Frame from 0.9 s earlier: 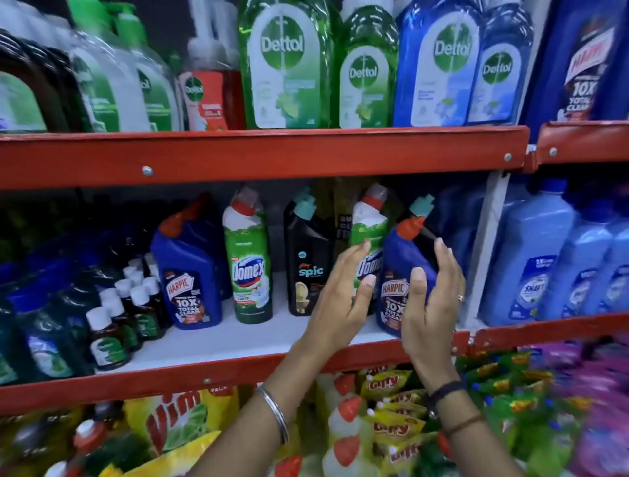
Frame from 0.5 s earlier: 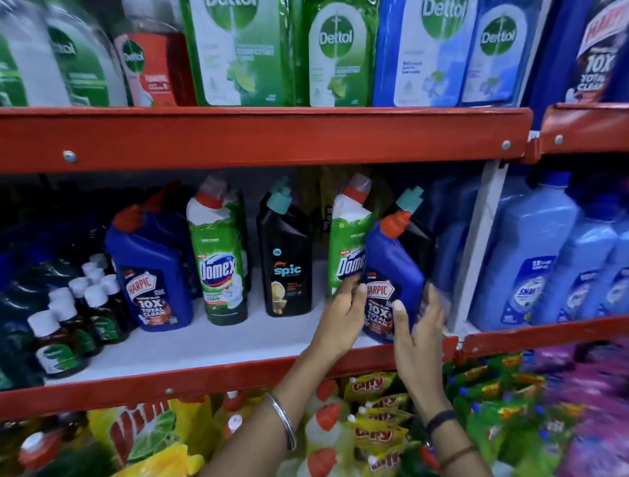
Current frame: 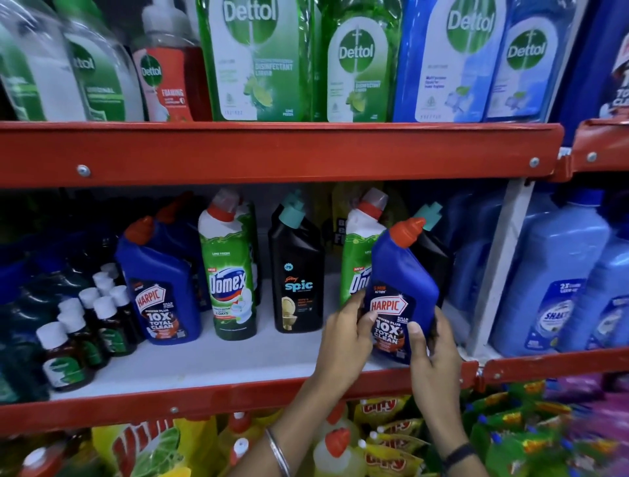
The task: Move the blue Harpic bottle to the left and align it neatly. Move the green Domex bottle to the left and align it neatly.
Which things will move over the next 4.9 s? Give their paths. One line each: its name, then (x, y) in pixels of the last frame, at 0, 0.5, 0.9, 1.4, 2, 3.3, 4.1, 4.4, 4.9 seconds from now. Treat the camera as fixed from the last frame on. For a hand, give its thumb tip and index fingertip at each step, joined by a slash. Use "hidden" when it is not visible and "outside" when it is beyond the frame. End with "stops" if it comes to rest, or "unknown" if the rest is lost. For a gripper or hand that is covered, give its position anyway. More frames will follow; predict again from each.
blue Harpic bottle: (399, 292) (277, 295) (153, 303) (142, 311) (133, 311) stops
green Domex bottle: (360, 254) (360, 254) (360, 254) (360, 254) (360, 254) (346, 270) (217, 284) stops
left hand: (374, 310)/(372, 288) (255, 323)/(253, 290) (127, 334)/(121, 300) (115, 336)/(104, 308) (159, 343)/(144, 312) (337, 305)/(324, 269) (200, 328)/(183, 289) (206, 325)/(186, 288) (262, 330)/(234, 291)
right hand: (413, 322)/(418, 299) (293, 329)/(306, 297) (171, 329)/(191, 297) (160, 330)/(177, 303) (222, 325)/(226, 306) (354, 301)/(365, 279) (220, 322)/(238, 297) (223, 322)/(242, 297) (321, 309)/(328, 290)

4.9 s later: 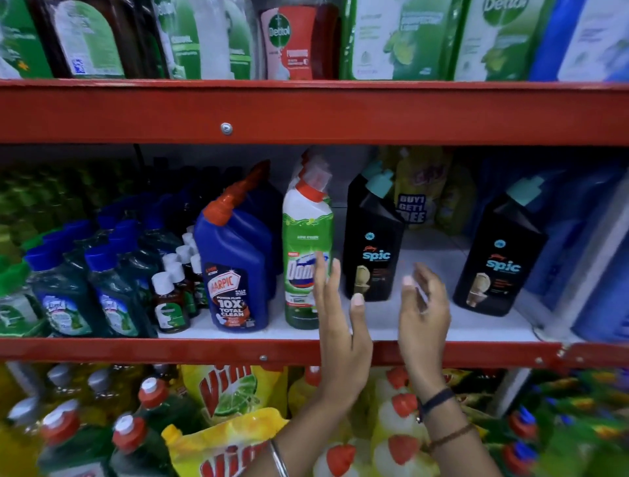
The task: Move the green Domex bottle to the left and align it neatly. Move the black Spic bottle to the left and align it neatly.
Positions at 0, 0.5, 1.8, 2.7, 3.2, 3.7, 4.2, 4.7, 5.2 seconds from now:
black Spic bottle: (500, 252) (500, 252) (381, 258) stops
left hand: (359, 291)/(334, 253) (474, 256)/(459, 242) (369, 268)/(368, 266) (352, 277)/(355, 250) (339, 292)/(348, 265) (288, 287)/(285, 251) (282, 288)/(285, 252) (280, 299)/(287, 262) (170, 293)/(190, 255)
right hand: (408, 277)/(414, 260) (517, 271)/(548, 258) (390, 285)/(400, 262) (440, 277)/(402, 268) (445, 294)/(417, 279) (337, 295)/(329, 260) (343, 293)/(329, 265) (334, 304)/(336, 270) (247, 296)/(267, 270)

